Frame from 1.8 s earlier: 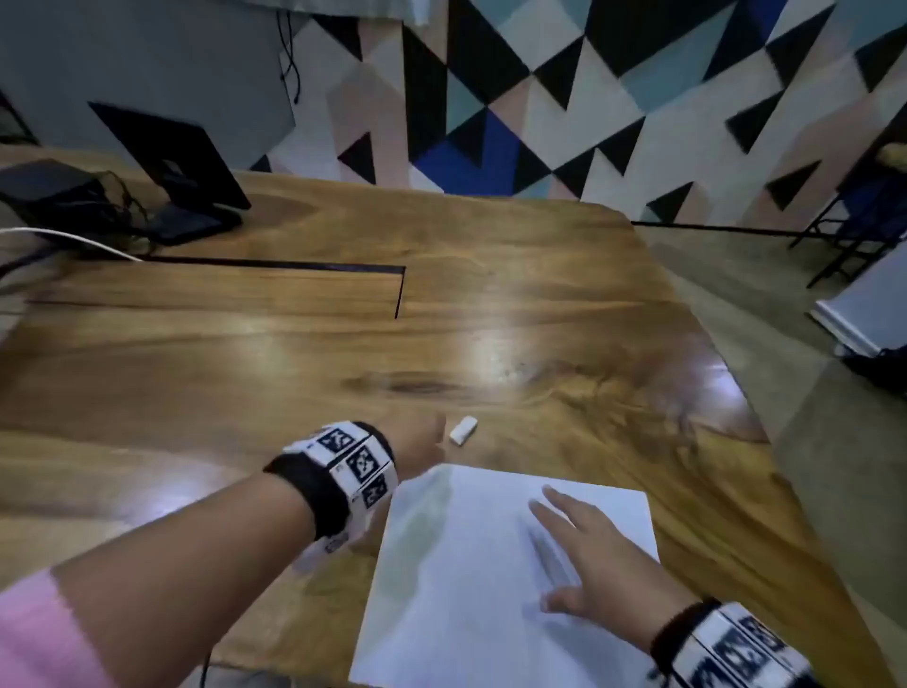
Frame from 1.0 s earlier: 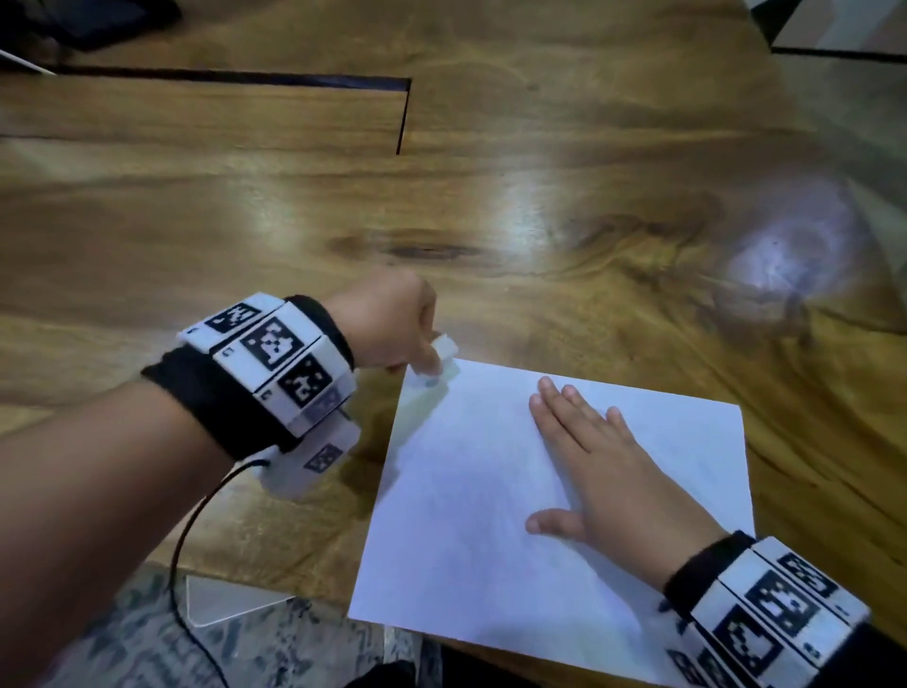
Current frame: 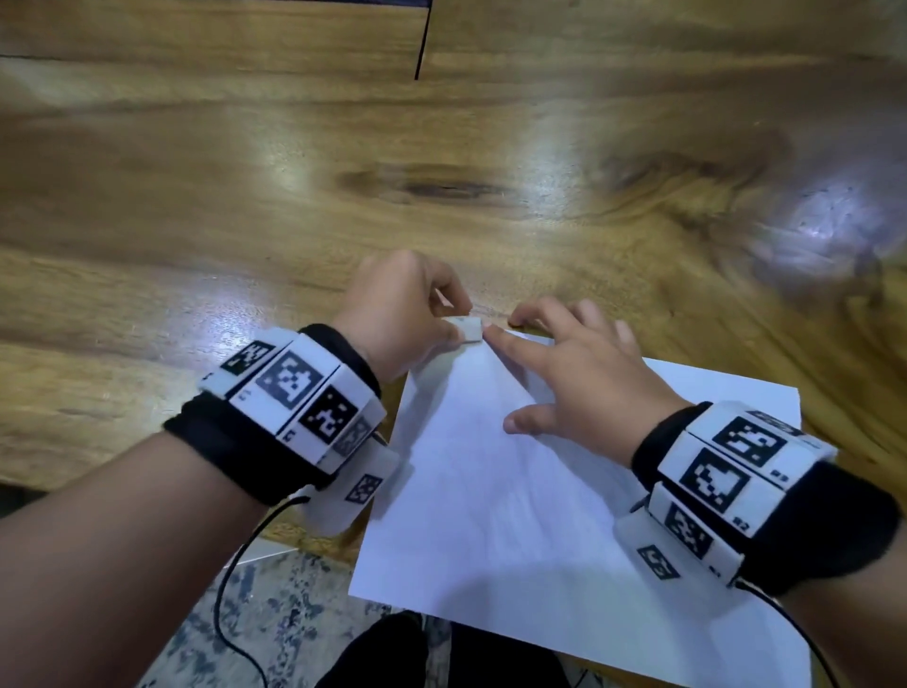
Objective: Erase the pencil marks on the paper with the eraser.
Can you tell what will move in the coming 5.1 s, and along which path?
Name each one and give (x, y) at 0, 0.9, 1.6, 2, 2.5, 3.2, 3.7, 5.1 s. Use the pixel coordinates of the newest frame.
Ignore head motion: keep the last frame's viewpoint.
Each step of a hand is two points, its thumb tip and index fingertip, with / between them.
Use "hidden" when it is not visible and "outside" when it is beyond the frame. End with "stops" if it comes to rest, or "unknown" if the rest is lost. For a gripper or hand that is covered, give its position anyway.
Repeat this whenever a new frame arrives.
small white eraser: (466, 329) (457, 357) (452, 372) (441, 405) (458, 368) (483, 349) (499, 337) (487, 455)
left hand: (464, 337)/(470, 319) (460, 357)/(452, 354) (459, 380)/(445, 373) (447, 413)/(432, 406) (457, 374)/(452, 364) (482, 355)/(478, 341) (497, 340)/(492, 335) (488, 449)/(477, 448)
right hand: (492, 419)/(471, 318) (492, 433)/(479, 317) (494, 433)/(480, 318) (494, 432)/(480, 316) (492, 431)/(479, 315) (513, 430)/(497, 327) stops

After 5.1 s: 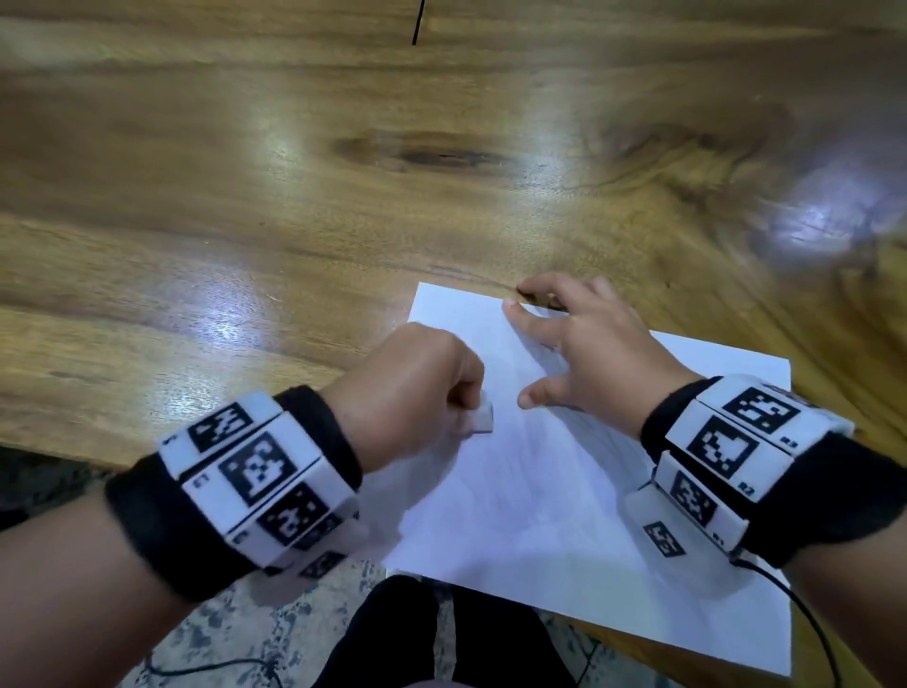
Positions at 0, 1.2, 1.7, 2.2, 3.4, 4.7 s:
small white eraser: (479, 418) (493, 341) (482, 307) (497, 332) (445, 365) (422, 417)
left hand: (480, 414)/(470, 412) (496, 340)/(488, 334) (483, 311)/(476, 301) (495, 334)/(491, 322) (441, 362)/(445, 344) (436, 419)/(412, 416)
right hand: (508, 397)/(494, 298) (508, 397)/(492, 300) (519, 390)/(509, 298) (514, 388)/(504, 301) (514, 372)/(517, 285) (482, 436)/(476, 300)

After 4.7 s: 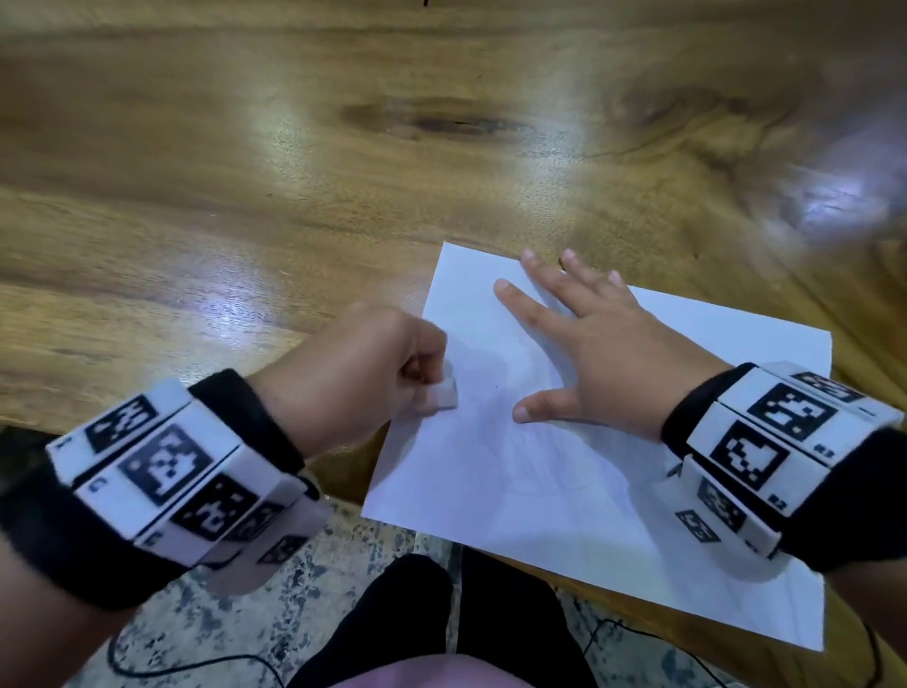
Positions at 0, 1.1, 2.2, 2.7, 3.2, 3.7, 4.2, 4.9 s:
small white eraser: (442, 393) (474, 322) (440, 414) (475, 375) (498, 345) (496, 359) (485, 432) (494, 423)
left hand: (456, 395)/(431, 391) (481, 319)/(467, 312) (459, 415)/(421, 411) (492, 377)/(462, 374) (504, 348)/(495, 340) (507, 360)/(484, 356) (498, 441)/(465, 433) (472, 429)/(463, 430)
right hand: (504, 412)/(496, 271) (533, 416)/(471, 270) (531, 418)/(472, 269) (533, 416)/(472, 268) (533, 418)/(472, 270) (533, 416)/(471, 272) (534, 418)/(472, 270) (559, 404)/(510, 264)

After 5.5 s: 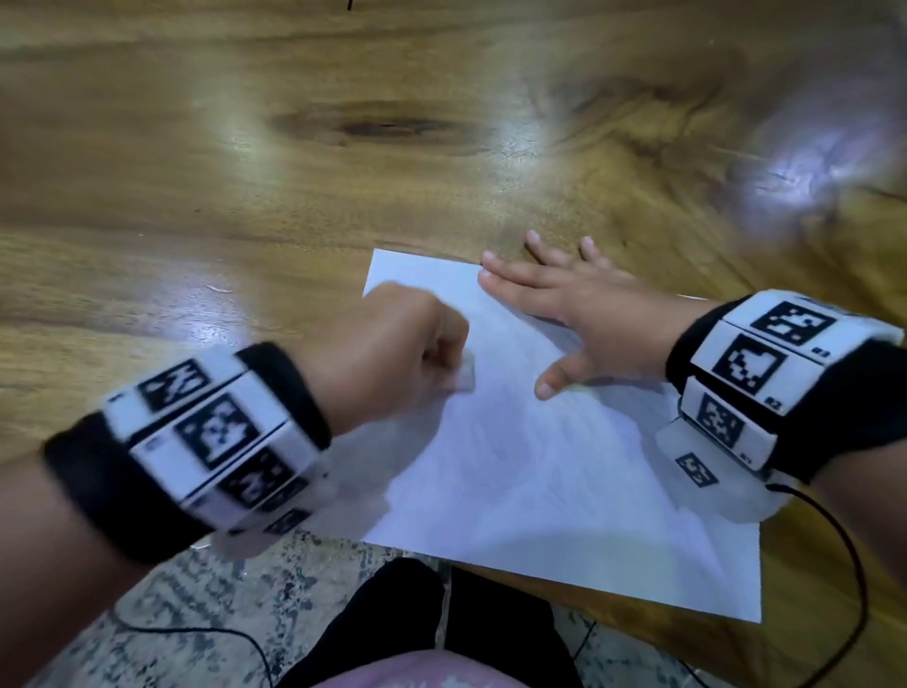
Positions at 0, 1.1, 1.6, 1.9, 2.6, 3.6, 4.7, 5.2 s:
small white eraser: (461, 374) (494, 341) (491, 411) (469, 344) (450, 377) (440, 409) (456, 493) (458, 427)
left hand: (471, 379)/(441, 379) (494, 331)/(483, 338) (476, 415)/(468, 420) (466, 338)/(464, 342) (452, 382)/(449, 373) (446, 412)/(425, 418) (465, 493)/(453, 496) (466, 440)/(451, 438)

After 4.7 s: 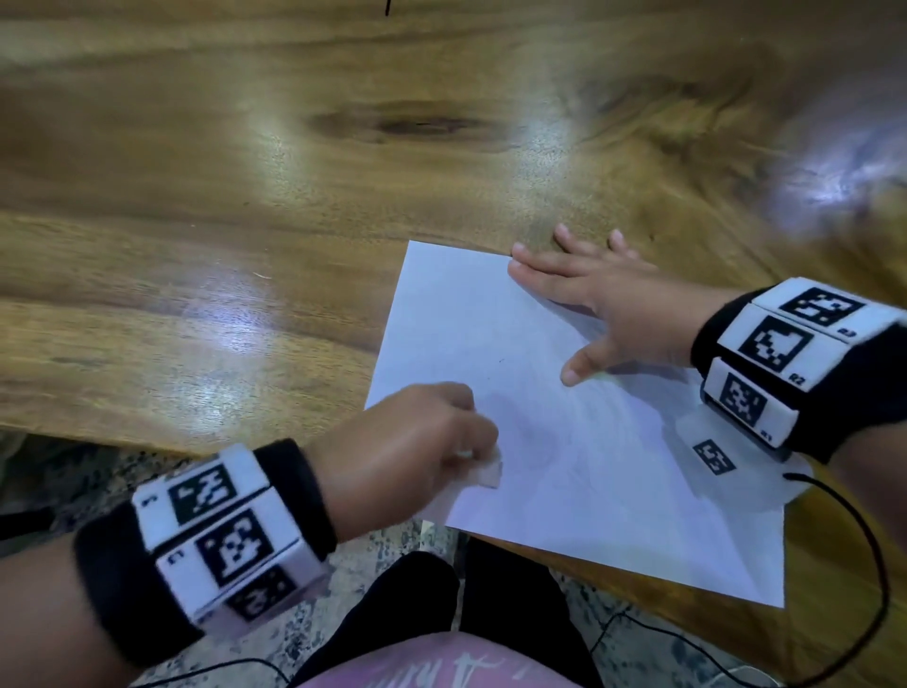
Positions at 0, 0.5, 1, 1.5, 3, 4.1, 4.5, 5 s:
small white eraser: (485, 470) (486, 409) (463, 460) (436, 462) (511, 332) (513, 399) (530, 302) (525, 360)
left hand: (494, 470)/(481, 473) (494, 421)/(480, 419) (464, 459)/(452, 465) (441, 457)/(424, 457) (515, 328)/(508, 318) (517, 390)/(508, 387) (520, 297)/(527, 294) (523, 361)/(516, 356)
right hand: (555, 379)/(506, 256) (555, 382)/(506, 257) (535, 389)/(505, 258) (536, 388)/(505, 257) (536, 389)/(502, 258) (596, 392)/(565, 265) (586, 395)/(564, 264) (587, 395)/(565, 264)

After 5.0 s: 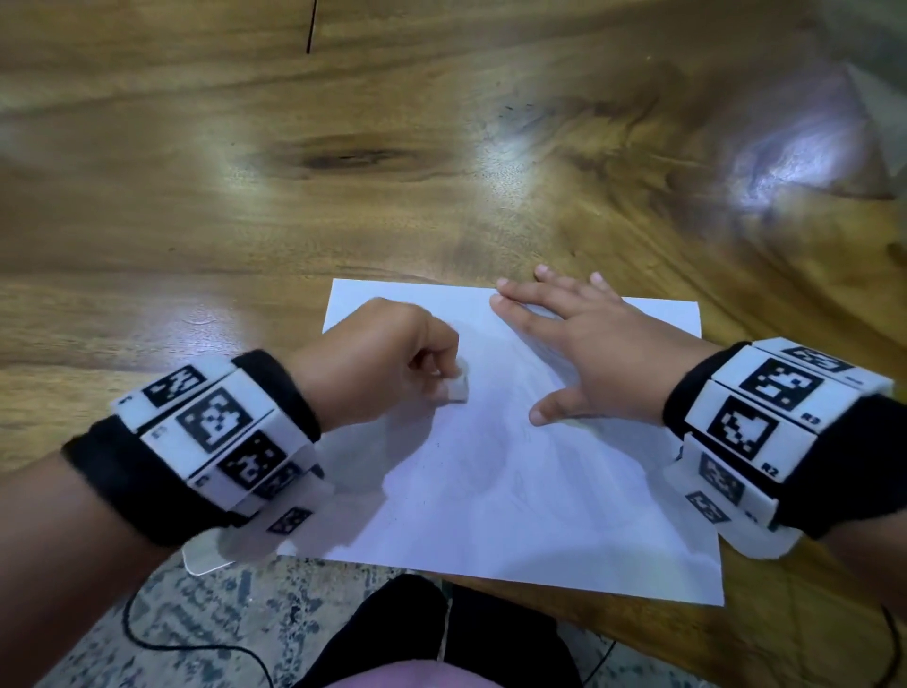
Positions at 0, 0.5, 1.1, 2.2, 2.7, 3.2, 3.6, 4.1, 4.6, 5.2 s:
small white eraser: (453, 386) (474, 402) (491, 339) (487, 493) (499, 413) (500, 363) (496, 390) (482, 429) (464, 440) (410, 502)
left hand: (453, 387)/(444, 383) (467, 399)/(462, 401) (494, 336)/(485, 331) (481, 492)/(473, 497) (502, 418)/(494, 421) (510, 353)/(504, 344) (508, 390)/(506, 381) (489, 435)/(477, 434) (473, 443)/(465, 444) (422, 493)/(411, 503)

